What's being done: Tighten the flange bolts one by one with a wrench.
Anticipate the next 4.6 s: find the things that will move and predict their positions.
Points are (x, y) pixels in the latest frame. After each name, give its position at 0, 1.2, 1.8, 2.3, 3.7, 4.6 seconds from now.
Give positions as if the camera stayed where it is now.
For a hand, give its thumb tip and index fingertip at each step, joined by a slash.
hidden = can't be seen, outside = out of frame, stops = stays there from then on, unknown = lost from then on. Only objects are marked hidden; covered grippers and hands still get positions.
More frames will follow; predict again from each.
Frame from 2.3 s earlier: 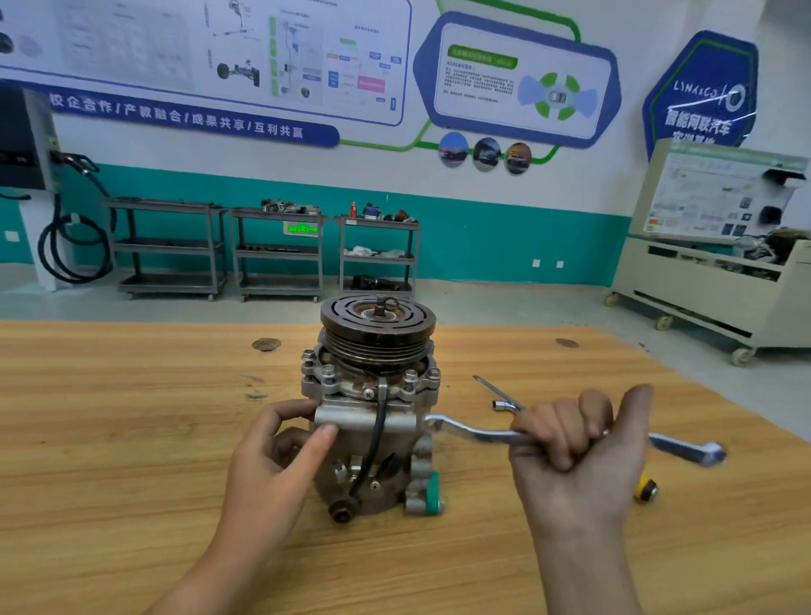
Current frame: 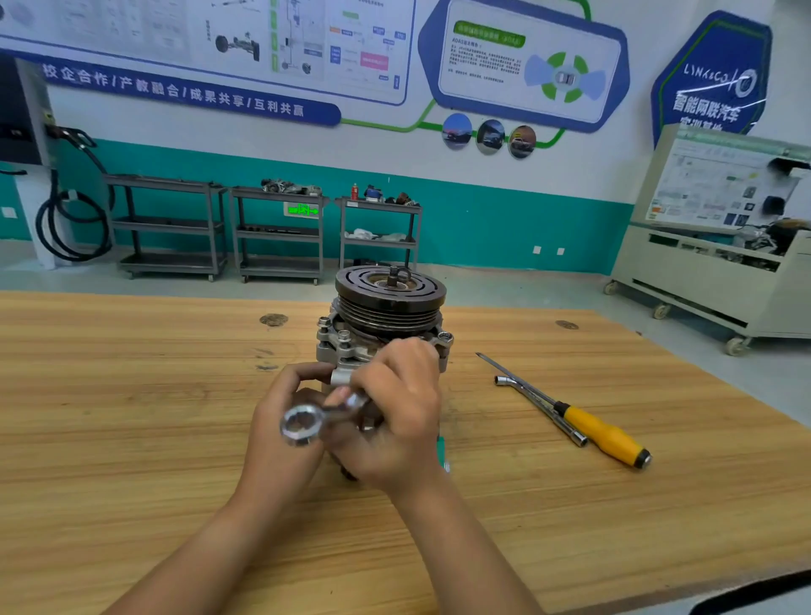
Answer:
silver offset ring wrench: (355, 403) (476, 280) (467, 301) (555, 354) (490, 296) (407, 423)
left hand: (353, 397)/(338, 374) (337, 391)/(338, 372) stops
right hand: (319, 363)/(344, 395) (504, 238)/(496, 261) (468, 258)/(486, 282) (593, 315)/(581, 355) (488, 265)/(504, 278) (400, 342)/(392, 408)

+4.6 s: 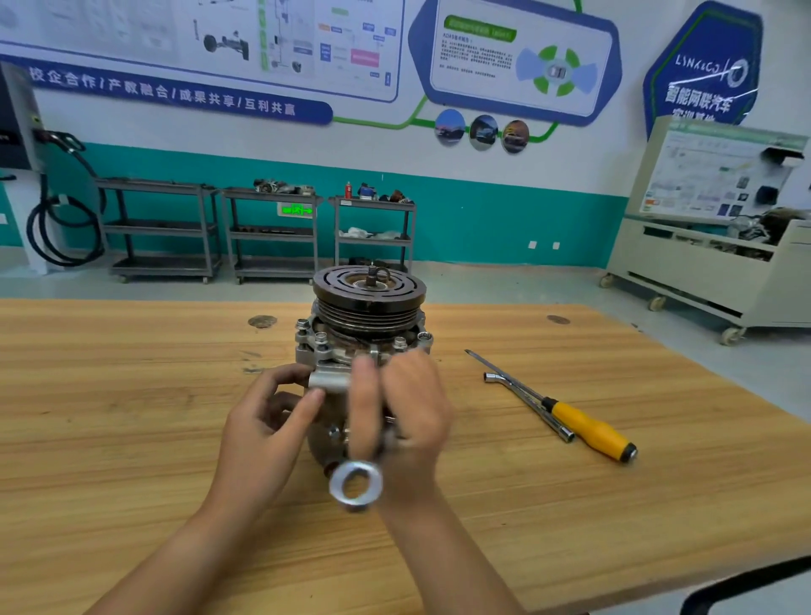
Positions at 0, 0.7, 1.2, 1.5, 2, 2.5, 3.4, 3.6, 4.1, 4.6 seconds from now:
silver offset ring wrench: (378, 425) (523, 287) (473, 310) (537, 347) (475, 420) (343, 344) (453, 403) (485, 392) (516, 295) (479, 281)
metal AC compressor with pulley: (365, 373) (365, 371) (365, 370) (364, 370) (364, 372) (366, 372) (370, 370) (381, 367) stops
left hand: (317, 396)/(317, 377) (316, 394)/(318, 373) (316, 396)/(318, 375) (316, 394)/(318, 374) (316, 393)/(315, 375) (327, 421)/(335, 422) (313, 332)/(311, 302) (336, 355)/(314, 310) (339, 383)/(332, 395) (346, 389)/(350, 380)
right hand: (368, 344)/(364, 410) (552, 242)/(544, 263) (478, 278)/(495, 294) (561, 307)/(553, 343) (455, 356)/(446, 407) (334, 290)/(319, 364) (385, 376)/(405, 366) (435, 348)/(443, 348) (543, 260)/(538, 272) (480, 248)/(485, 257)

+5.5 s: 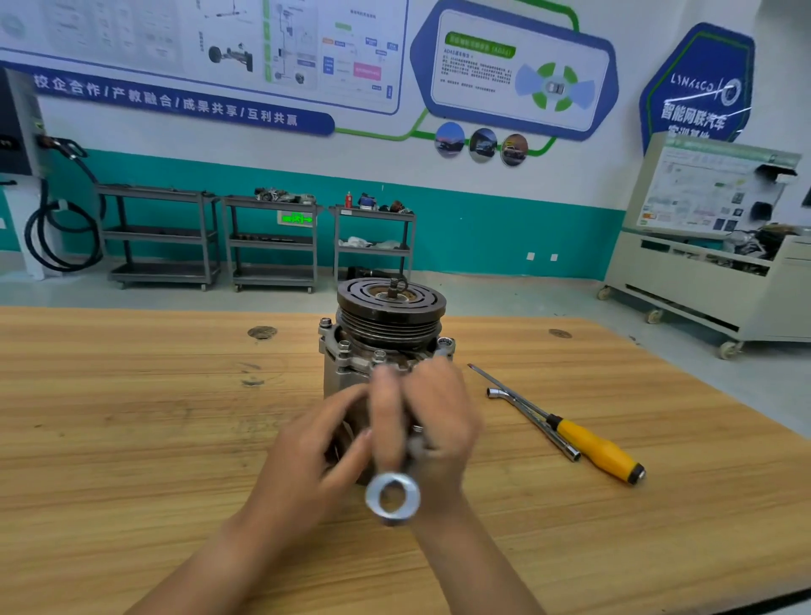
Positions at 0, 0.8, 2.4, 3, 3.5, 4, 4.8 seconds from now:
silver offset ring wrench: (411, 437) (536, 299) (508, 300) (495, 305) (431, 331) (324, 376) (518, 292)
left hand: (383, 431)/(393, 402) (370, 433)/(390, 385) (371, 435)/(388, 386) (372, 437)/(388, 385) (379, 439)/(392, 389) (345, 462)/(344, 412) (366, 436)/(384, 390)
right hand: (390, 355)/(387, 422) (570, 252)/(556, 278) (582, 261)/(518, 258) (538, 271)/(515, 287) unknown

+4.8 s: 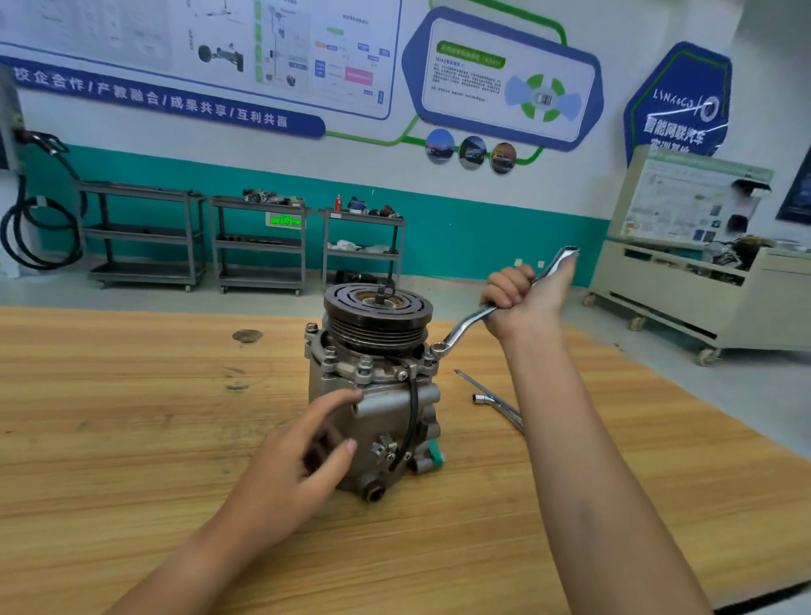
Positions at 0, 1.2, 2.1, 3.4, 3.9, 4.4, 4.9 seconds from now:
silver offset ring wrench: (504, 299) (524, 423) (527, 276) (404, 487) (530, 296) (480, 319) (454, 306)
left hand: (351, 442)/(370, 397) (355, 447)/(369, 395) (356, 440)/(367, 397) (355, 459)/(326, 375) (350, 453)/(326, 372) stops
right hand: (575, 246)/(534, 276) (510, 348)/(479, 409) (575, 214)/(549, 255) (396, 380)/(375, 446) (624, 255)/(549, 270) (524, 286)/(498, 303) (448, 269)/(462, 286)

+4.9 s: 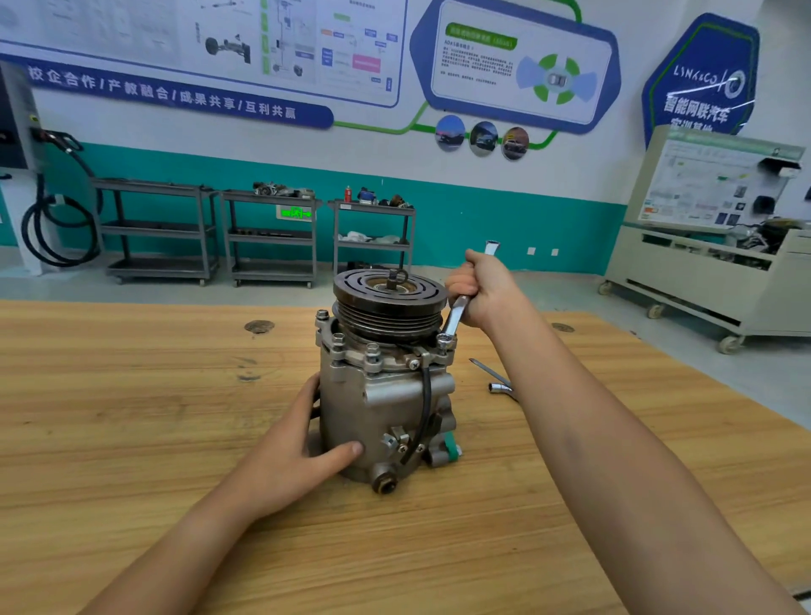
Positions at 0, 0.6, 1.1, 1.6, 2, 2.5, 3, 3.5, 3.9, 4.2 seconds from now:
silver offset ring wrench: (469, 292) (570, 359) (338, 390) (609, 211) (510, 292) (495, 336) (492, 288) (538, 315) (556, 417) (615, 317)
left hand: (361, 441)/(334, 358) (363, 440)/(338, 364) (354, 443)/(350, 422) (361, 442)/(336, 362) (359, 439)/(330, 361) (359, 437)/(332, 360) (361, 439)/(337, 365) stops
right hand: (462, 253)/(477, 270) (602, 312)/(587, 352) (314, 320)/(326, 385) (694, 126)/(637, 176) (580, 236)/(532, 269) (501, 319)/(518, 326) (492, 254)/(506, 267) (557, 282)/(558, 300) (597, 366)/(569, 394) (736, 279)/(621, 270)

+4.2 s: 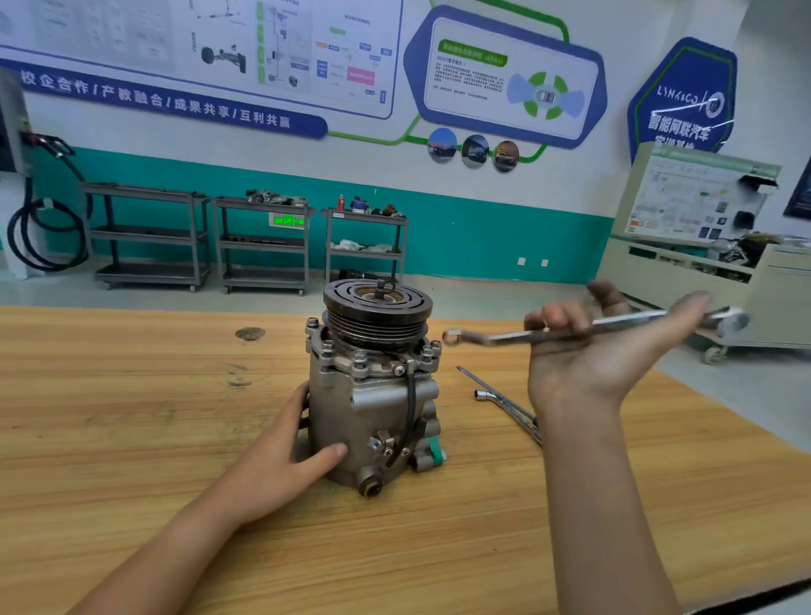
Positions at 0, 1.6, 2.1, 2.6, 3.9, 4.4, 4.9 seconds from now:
silver offset ring wrench: (585, 327) (553, 387) (401, 339) (493, 297) (550, 386) hidden hidden
right hand: (692, 294)/(590, 284) (640, 382)/(531, 385) (363, 336)/(329, 374) (562, 248)/(521, 281) (654, 376)/(562, 388) unknown

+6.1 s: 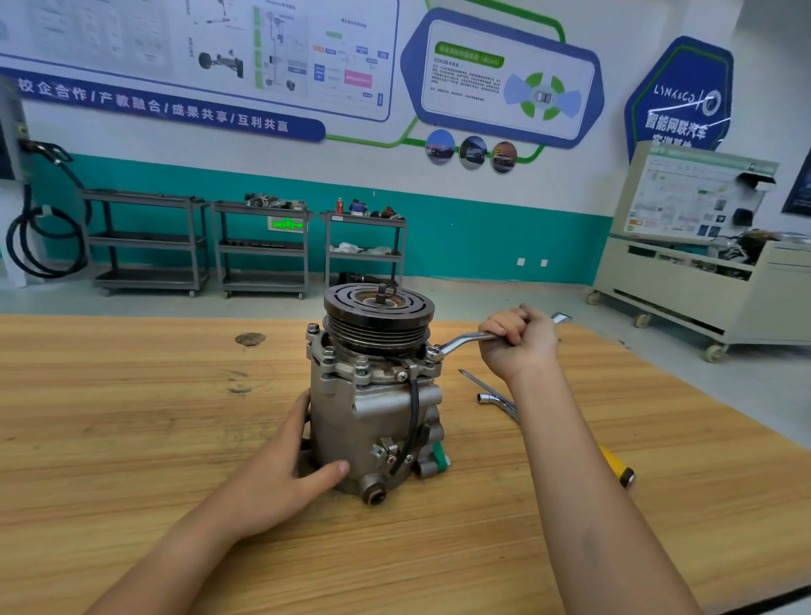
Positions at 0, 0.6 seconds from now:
silver offset ring wrench: (501, 334) (520, 434)
right hand: (515, 307)/(525, 319) (548, 373)/(499, 429)

